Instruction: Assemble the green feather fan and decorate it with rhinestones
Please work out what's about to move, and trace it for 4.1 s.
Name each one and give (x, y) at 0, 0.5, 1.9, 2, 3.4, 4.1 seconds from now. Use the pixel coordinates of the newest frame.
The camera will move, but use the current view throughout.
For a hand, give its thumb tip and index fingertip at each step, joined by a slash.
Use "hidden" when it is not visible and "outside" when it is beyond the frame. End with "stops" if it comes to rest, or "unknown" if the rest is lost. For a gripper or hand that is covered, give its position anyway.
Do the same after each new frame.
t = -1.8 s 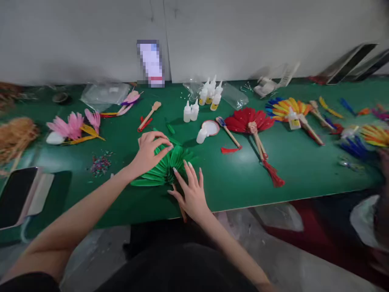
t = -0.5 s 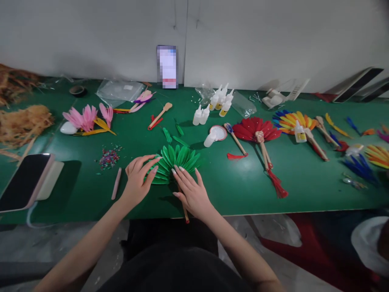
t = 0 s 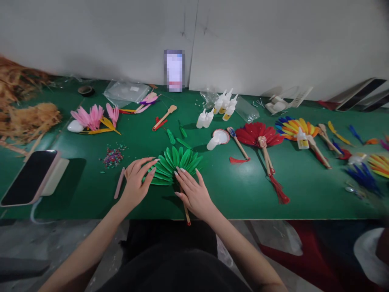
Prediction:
broad green feather: hidden hidden hidden hidden (174, 160) (137, 153)
left hand: (153, 171)/(158, 162) (155, 167)/(160, 159) (186, 148)/(186, 144) (187, 151)/(187, 148) (176, 165)/(168, 169) (137, 156)/(131, 162)
right hand: (177, 192)/(175, 173) (176, 192)/(174, 172) (208, 179)/(203, 179) (208, 179)/(202, 180) (197, 160)/(203, 157) (175, 151)/(178, 146)

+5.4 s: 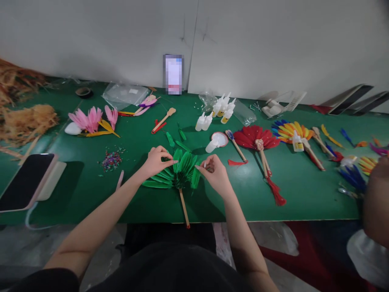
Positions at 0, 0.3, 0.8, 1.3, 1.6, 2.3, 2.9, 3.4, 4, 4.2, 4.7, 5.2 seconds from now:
left hand: (179, 161)/(172, 163) (175, 161)/(167, 156) (167, 149)/(168, 148) (161, 154)/(163, 154) (160, 155)/(161, 155) (185, 201)/(188, 179) (187, 204)/(186, 176) (186, 204)/(185, 177) (184, 198)/(180, 172) (178, 186)/(173, 162) (160, 154)/(158, 140) (171, 140)/(167, 126)
right hand: (197, 166)/(207, 165) (193, 161)/(201, 161) (185, 159)/(193, 158) (181, 157)/(187, 157) (181, 156)/(187, 157) (190, 148)/(187, 145) (192, 157)/(191, 155) (197, 169)/(193, 165) (189, 181)/(184, 171) (183, 193)/(179, 173) (179, 197)/(174, 178) (180, 197)/(176, 178)

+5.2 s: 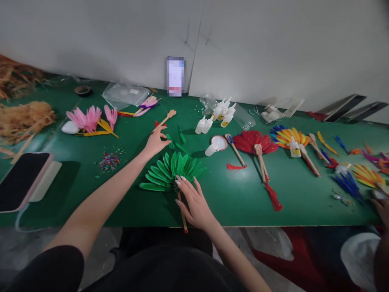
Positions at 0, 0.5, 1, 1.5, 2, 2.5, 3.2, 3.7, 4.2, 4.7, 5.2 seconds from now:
short green feather: (170, 142) (159, 135) (161, 148) (148, 154) (163, 165) (162, 164) (162, 167) (164, 168) (167, 166) (171, 166) hidden
left hand: (171, 142)/(167, 128) (159, 134)/(153, 122) (164, 149)/(161, 134) (149, 151)/(145, 159) (164, 161)/(161, 167) (161, 159)/(159, 166) (161, 162)/(159, 169) (164, 163)/(162, 170) (168, 163)/(163, 165) (171, 160)/(167, 163) (173, 156)/(170, 156)
right hand: (179, 201)/(176, 182) (188, 191)/(185, 177) (168, 166)/(167, 173) (166, 191)/(168, 201) (185, 193)/(180, 193) (184, 191)/(178, 189) (178, 195)/(176, 178) stops

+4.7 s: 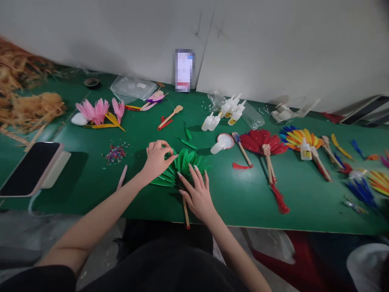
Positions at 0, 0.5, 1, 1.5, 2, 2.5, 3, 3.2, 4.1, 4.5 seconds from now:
narrow green feather: (188, 133) (188, 133) (188, 133) (188, 133) (188, 133) (188, 133) (188, 133) (188, 133) (196, 157) (201, 195)
long green feather: (188, 144) (188, 144) (188, 144) (188, 144) (188, 144) (188, 144) (177, 140) (177, 138) (176, 127) (176, 127)
left hand: (176, 156)/(172, 158) (178, 151)/(175, 152) (179, 151)/(177, 153) (175, 140)/(177, 147) (183, 151)/(179, 152) (175, 140)/(178, 135) (177, 141)/(174, 143) (181, 142)/(176, 137) (189, 166)/(189, 161) (191, 197)/(194, 193)
right hand: (182, 190)/(178, 174) (182, 190)/(178, 174) (181, 190)/(177, 174) (181, 189)/(177, 174) (181, 189)/(177, 173) (195, 187)/(196, 175) (203, 184)/(200, 187) (204, 185)/(201, 188) (215, 185)/(204, 189) (202, 183)/(206, 200)

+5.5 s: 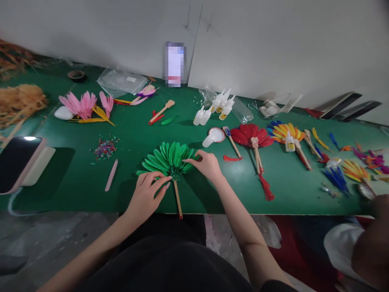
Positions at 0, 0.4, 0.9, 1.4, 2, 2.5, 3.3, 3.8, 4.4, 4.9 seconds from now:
narrow green feather: (187, 166) (190, 165) (194, 162) (193, 163) (190, 162) hidden hidden hidden hidden hidden
long green feather: (167, 121) (167, 121) (167, 121) (167, 121) (167, 121) (167, 121) (167, 120) (176, 120) (176, 154) (169, 166)
left hand: (164, 185)/(170, 179) (168, 185)/(174, 178) (174, 185)/(178, 170) (172, 185)/(176, 171) (168, 176)/(172, 162) (167, 122)/(168, 117) (167, 125)/(165, 118) (173, 124)/(172, 121) (177, 166)/(177, 159) (166, 170)/(164, 191)
right hand: (184, 160)/(196, 161) (187, 155)/(199, 154) (200, 148)/(199, 151) (195, 151)/(195, 156) (194, 151)/(194, 157) (195, 151)/(194, 157) (200, 147)/(199, 145) (207, 147)/(205, 142) (197, 146)/(191, 149) (185, 153)/(177, 160)

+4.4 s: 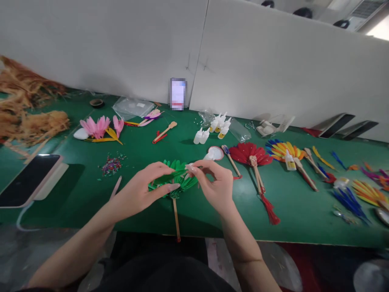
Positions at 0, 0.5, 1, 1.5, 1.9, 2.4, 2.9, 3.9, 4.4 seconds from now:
long green feather: (174, 173) (168, 183) (154, 182) (156, 187) (168, 189) (170, 203) (132, 184) (124, 179) (153, 187)
left hand: (174, 184)/(175, 177) (165, 187)/(162, 208) (145, 189)/(145, 209) (147, 193)/(148, 209) (164, 193)/(166, 208) (167, 206)/(158, 223) (133, 199)/(153, 200) (138, 188)/(136, 217) (165, 200)/(155, 229)
right hand: (192, 166)/(187, 169) (181, 172)/(174, 178) (162, 172)/(160, 182) (166, 179)/(165, 187) (181, 185)/(178, 183) (185, 208)/(187, 213) (164, 196)/(163, 200) (146, 223)/(148, 217) (149, 248)/(168, 241)

